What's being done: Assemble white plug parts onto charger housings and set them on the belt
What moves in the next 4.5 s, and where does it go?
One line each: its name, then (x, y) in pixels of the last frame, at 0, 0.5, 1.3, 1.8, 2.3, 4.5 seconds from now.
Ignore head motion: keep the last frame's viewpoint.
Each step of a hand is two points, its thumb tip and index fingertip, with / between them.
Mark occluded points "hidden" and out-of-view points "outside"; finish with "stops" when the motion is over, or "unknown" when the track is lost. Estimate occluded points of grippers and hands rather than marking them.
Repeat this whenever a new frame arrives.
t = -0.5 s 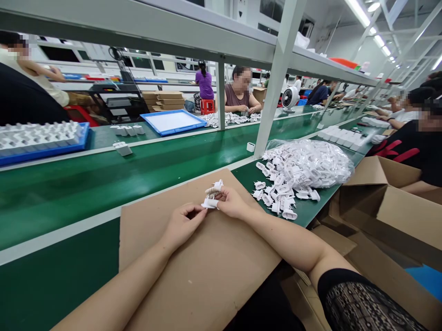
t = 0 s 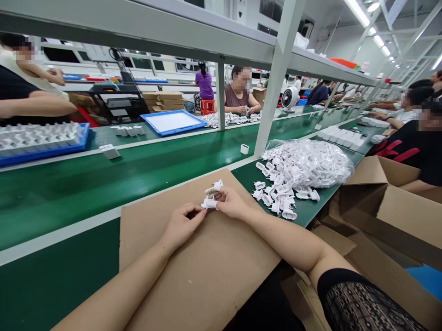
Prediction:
white two-pin plug part: (209, 203) (214, 215) (212, 218) (222, 186) (192, 218) (152, 173)
white charger housing: (244, 149) (244, 149) (230, 156) (210, 198) (187, 224) (158, 178)
left hand: (207, 210)/(206, 214) (191, 196)/(193, 200) (229, 160)/(227, 153) (209, 202)/(201, 197) (208, 216)/(205, 217) (165, 175)/(149, 177)
right hand: (208, 206)/(205, 195) (213, 216)/(204, 211) (212, 220)/(205, 220) (212, 185)/(214, 179) (208, 210)/(191, 209) (221, 191)/(214, 183)

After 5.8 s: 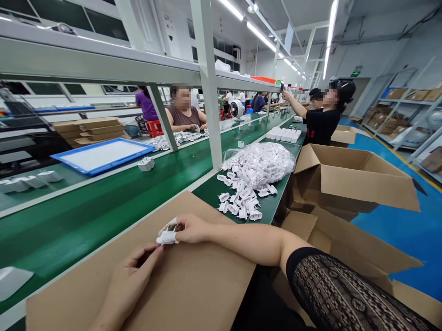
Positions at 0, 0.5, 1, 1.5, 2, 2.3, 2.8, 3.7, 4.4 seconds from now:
white two-pin plug part: (166, 237) (168, 234) (169, 236) (168, 236) (162, 237) (178, 237) (201, 263) (205, 261) (204, 260)
left hand: (164, 246)/(162, 246) (157, 247)/(157, 249) (166, 244)/(161, 246) (167, 245)/(163, 246) (163, 241)/(162, 243) (149, 238)/(141, 229) (161, 249)/(170, 238) (158, 252)/(166, 238) (158, 252)/(166, 238)
right hand: (168, 244)/(159, 235) (159, 242)/(159, 232) (171, 242)/(161, 233) (168, 242)/(159, 233) (157, 245)/(165, 199) (181, 234)/(146, 218) (203, 252)/(163, 274) (207, 252)/(144, 270) (204, 253)/(145, 267)

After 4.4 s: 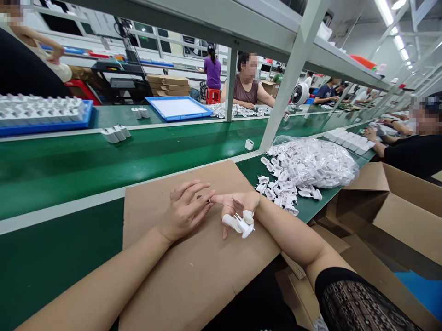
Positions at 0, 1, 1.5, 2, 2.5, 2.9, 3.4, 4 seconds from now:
white two-pin plug part: (247, 227) (220, 194) (215, 200) (222, 178) (207, 199) (206, 203) (207, 200) hidden
white charger housing: (249, 144) (249, 144) (232, 152) (222, 197) (199, 206) (196, 210) (201, 209) hidden
left hand: (208, 201)/(217, 193) (200, 175)/(199, 165) (227, 155)/(230, 147) (219, 200)/(213, 195) (214, 205)/(211, 204) stops
right hand: (248, 221)/(197, 207) (225, 196)/(220, 194) (221, 200)/(214, 197) (219, 176)/(218, 173) (217, 198)/(209, 200) (219, 199)/(209, 202) (216, 199)/(208, 198) (255, 179)/(255, 171)

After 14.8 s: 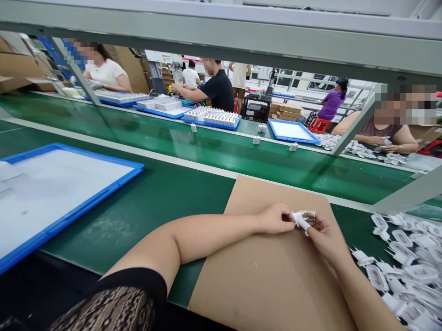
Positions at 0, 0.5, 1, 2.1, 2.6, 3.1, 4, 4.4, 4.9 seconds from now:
white two-pin plug part: (300, 220) (301, 220) (301, 221) (313, 219) (306, 228) (312, 225) (299, 223) stops
white charger housing: hidden (372, 198) (372, 198) (372, 198) (372, 198) (357, 198) (311, 229) (310, 230) (318, 238)
left hand: (294, 226)/(294, 226) (295, 225)/(294, 227) (292, 227)/(294, 227) (301, 220)/(294, 223) (324, 195)/(330, 178) (316, 192)/(317, 183) (302, 236)/(294, 230) stops
right hand: (304, 228)/(300, 216) (304, 227)/(299, 216) (303, 228)/(299, 216) (315, 224)/(311, 217) (314, 234)/(307, 227) (318, 229)/(312, 221) (309, 233)/(297, 224) (309, 232)/(296, 227) (310, 235)/(299, 225)

